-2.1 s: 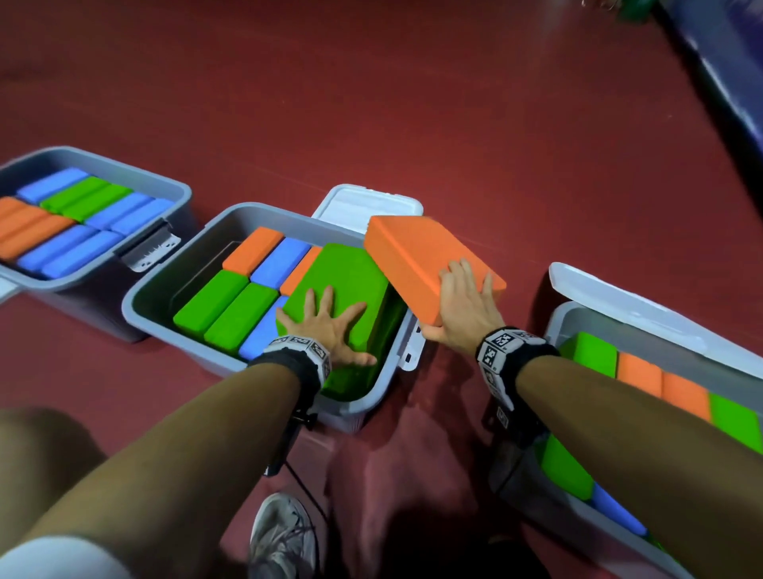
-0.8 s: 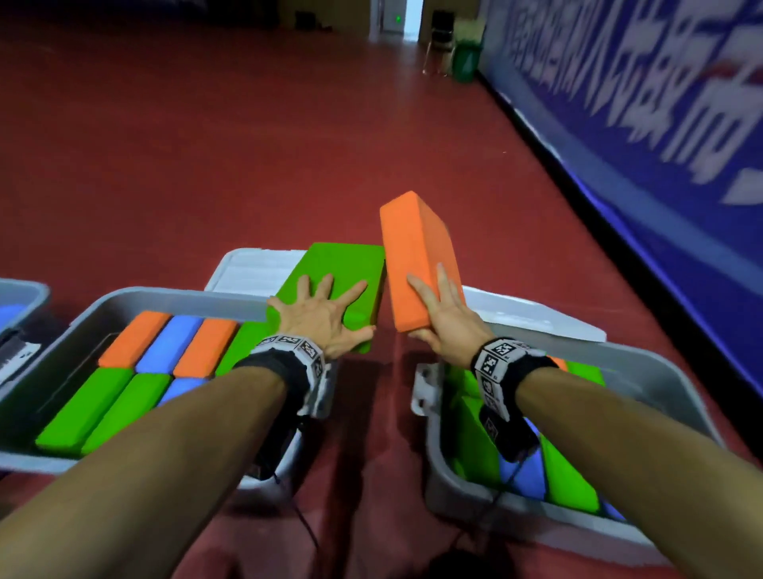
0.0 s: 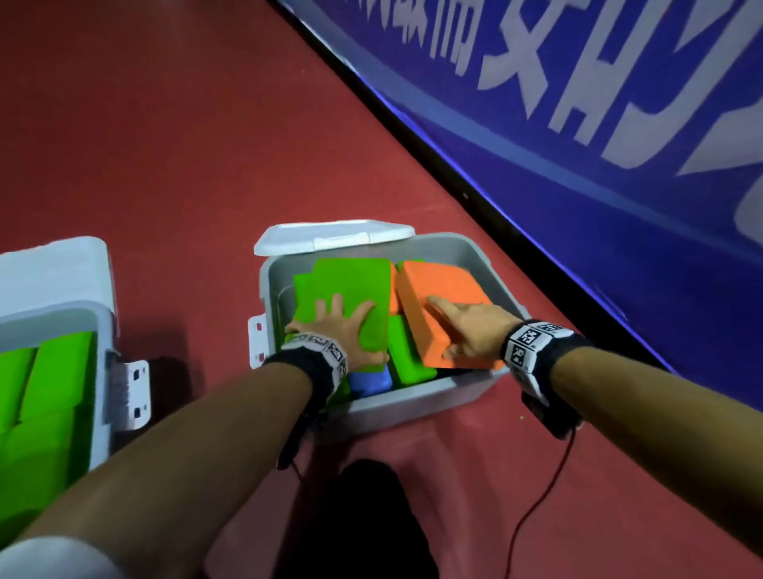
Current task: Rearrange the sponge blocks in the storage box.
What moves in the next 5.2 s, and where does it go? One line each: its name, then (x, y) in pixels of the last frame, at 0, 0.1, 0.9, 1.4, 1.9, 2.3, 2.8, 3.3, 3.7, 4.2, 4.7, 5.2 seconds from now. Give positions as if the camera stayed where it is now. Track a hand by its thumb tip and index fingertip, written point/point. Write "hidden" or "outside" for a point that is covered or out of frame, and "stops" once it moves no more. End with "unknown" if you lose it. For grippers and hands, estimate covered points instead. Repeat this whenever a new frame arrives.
orange sponge block: (444, 304) (451, 305) (463, 278) (478, 278) (463, 300) (448, 282) stops
green sponge block: (351, 306) (356, 313) (373, 283) (392, 293) (388, 301) (387, 301) (386, 302) (388, 300) (425, 263) (516, 275) (483, 309) (479, 319)
left hand: (390, 358)/(374, 304) (384, 377)/(373, 319) (410, 310)/(406, 267) (413, 350)/(427, 313) (418, 321)/(404, 277) (414, 321)/(403, 277) (409, 325)/(396, 277) (367, 350)/(375, 288) (411, 285)/(408, 240) (455, 297)/(449, 244) (446, 327)/(436, 294) (427, 336)/(417, 295)
right hand: (447, 354)/(432, 298) (436, 367)/(424, 306) (447, 313)/(471, 254) (465, 254)/(494, 249) (457, 283)/(477, 279) (459, 327)/(449, 283) (443, 309)/(447, 267) (429, 332)/(405, 286) (442, 322)/(440, 248) (521, 272)/(551, 260) (482, 314)/(509, 294) (476, 331)/(506, 285)

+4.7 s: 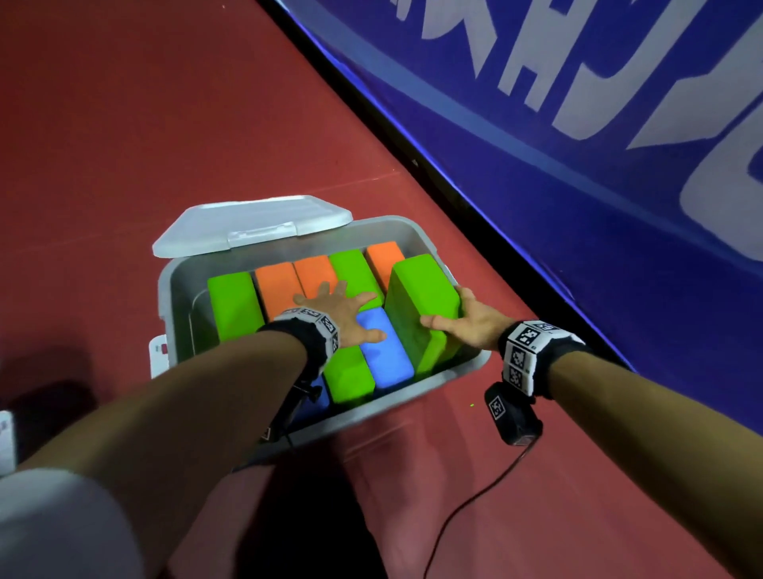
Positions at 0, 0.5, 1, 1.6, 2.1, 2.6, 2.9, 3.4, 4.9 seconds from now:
green sponge block: (424, 310) (416, 309) (423, 304) (413, 313) (413, 314) (415, 315) (412, 314) (406, 323) (398, 314)
left hand: (384, 336)/(374, 294) (366, 341)/(355, 292) (369, 338)/(354, 292) (373, 340)/(353, 296) (373, 340)/(353, 296) (374, 339)/(353, 297) (375, 339)/(354, 294) (373, 340)/(354, 296) (275, 248)/(250, 230)
right hand: (423, 320)/(454, 290) (419, 333)/(451, 278) (439, 322)/(455, 254) (418, 334)/(427, 279) (443, 355)/(419, 287) (448, 358)/(423, 289) (436, 363)/(405, 293) (423, 371)/(395, 305) (298, 242)/(302, 229)

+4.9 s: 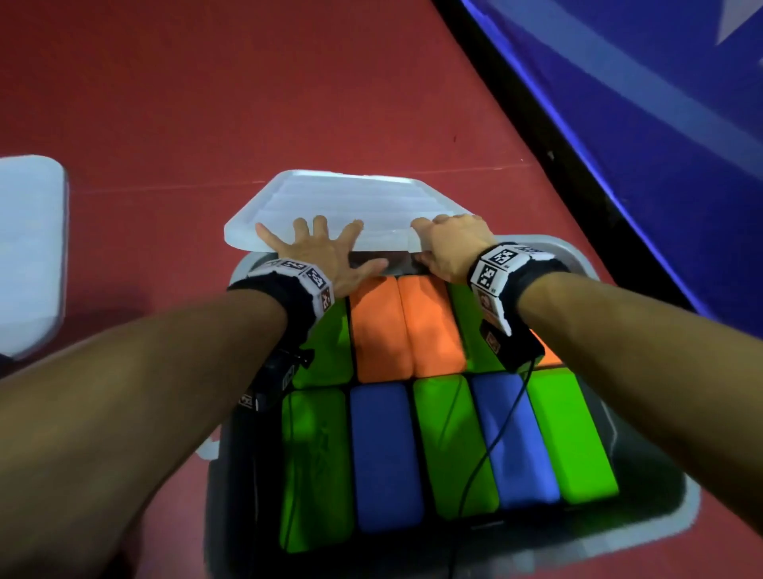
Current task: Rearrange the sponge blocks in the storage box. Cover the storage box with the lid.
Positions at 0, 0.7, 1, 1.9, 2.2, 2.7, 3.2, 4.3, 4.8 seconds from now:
white plastic box lid: (355, 212) (406, 294) (421, 341) (437, 368) (456, 417) (461, 455) (457, 415) (445, 403) (445, 403)
left hand: (387, 258)/(356, 222) (365, 339)/(336, 286) (332, 394)/(334, 323) (366, 407)/(331, 363) (374, 481)/(353, 368) (333, 497)/(329, 386) (318, 482)/(310, 368) (245, 429)/(216, 369) (253, 411)/(226, 348)
right hand: (416, 252)/(423, 233) (384, 459)/(394, 387) (423, 425)/(424, 360) (505, 507)/(470, 399) (513, 543)/(453, 497) outside/(388, 563) (369, 489)/(365, 394) (275, 459)/(277, 368) (292, 450)/(293, 361)

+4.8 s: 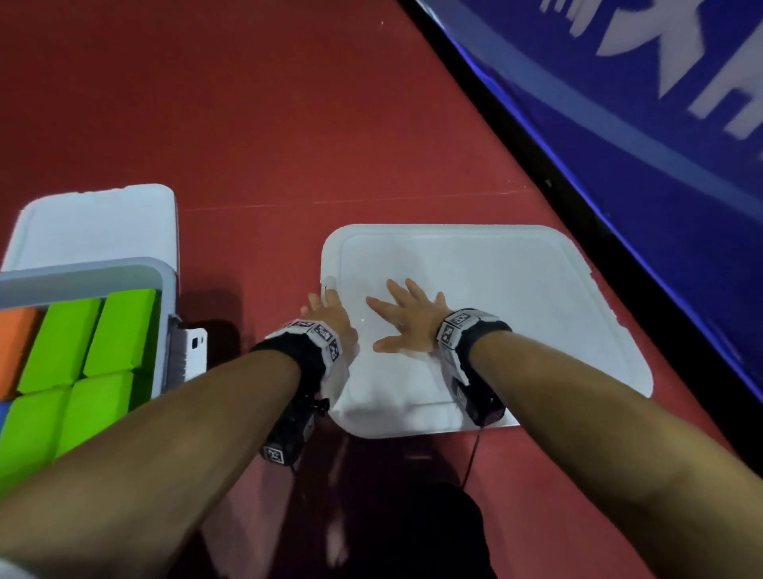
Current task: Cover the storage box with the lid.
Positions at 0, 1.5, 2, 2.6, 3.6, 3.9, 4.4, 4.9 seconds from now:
left hand: (345, 326)/(325, 289) (537, 361)/(538, 303) (534, 363)/(536, 304) (534, 362)/(536, 303) (213, 336)/(192, 273) (37, 373)/(16, 305) outside (68, 190)/(50, 167)
right hand: (374, 345)/(369, 296) (576, 299)/(616, 303) (583, 308)/(604, 303) (559, 307)/(602, 293) (306, 299)/(329, 258) (132, 350)/(154, 288) (67, 265)/(91, 218) (118, 191)/(117, 158)

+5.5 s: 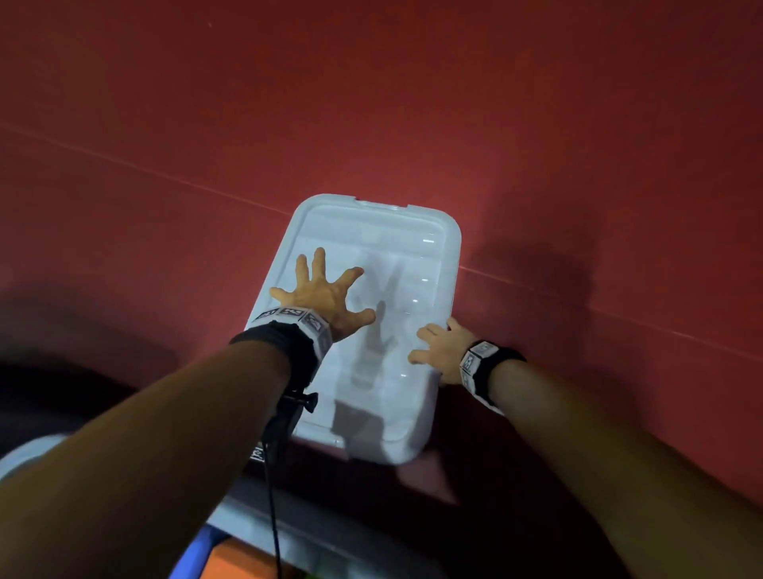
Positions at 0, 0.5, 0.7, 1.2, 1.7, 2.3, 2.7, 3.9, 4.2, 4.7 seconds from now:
white plastic box lid: (360, 322) (485, 310) (525, 334) (530, 335) (532, 329) (398, 397) outside outside outside outside
left hand: (372, 310)/(360, 268) (388, 332)/(380, 293) (410, 349)/(405, 308) (441, 363)/(420, 305) (443, 324)/(387, 276) (295, 345)/(241, 295) outside outside outside outside
right hand: (462, 388)/(432, 369) (437, 395)/(438, 377) (474, 378)/(485, 359) (599, 411)/(689, 418) (633, 402)/(706, 399) (586, 453)/(679, 424) outside outside outside outside

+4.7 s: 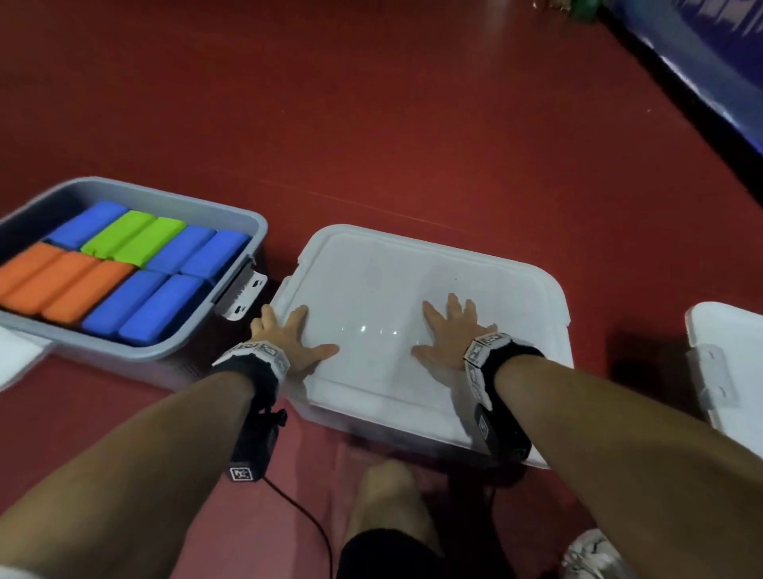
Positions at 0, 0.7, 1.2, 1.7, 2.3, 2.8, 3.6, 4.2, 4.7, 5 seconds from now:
left hand: (334, 346)/(301, 305) (284, 314)/(256, 294) (283, 310)/(268, 290) (305, 304)/(284, 282) (490, 369)/(488, 312) (490, 369)/(487, 312) (487, 359)/(480, 312) (377, 338)/(360, 303) (262, 285)/(246, 247) (129, 274)/(117, 233)
right hand: (412, 348)/(426, 301) (299, 348)/(311, 307) (293, 343)/(310, 306) (339, 332)/(340, 300) (534, 349)/(589, 352) (531, 350)/(573, 354) (521, 350)/(565, 331) (400, 316)/(405, 280) (301, 278)/(305, 243) (178, 274)/(192, 233)

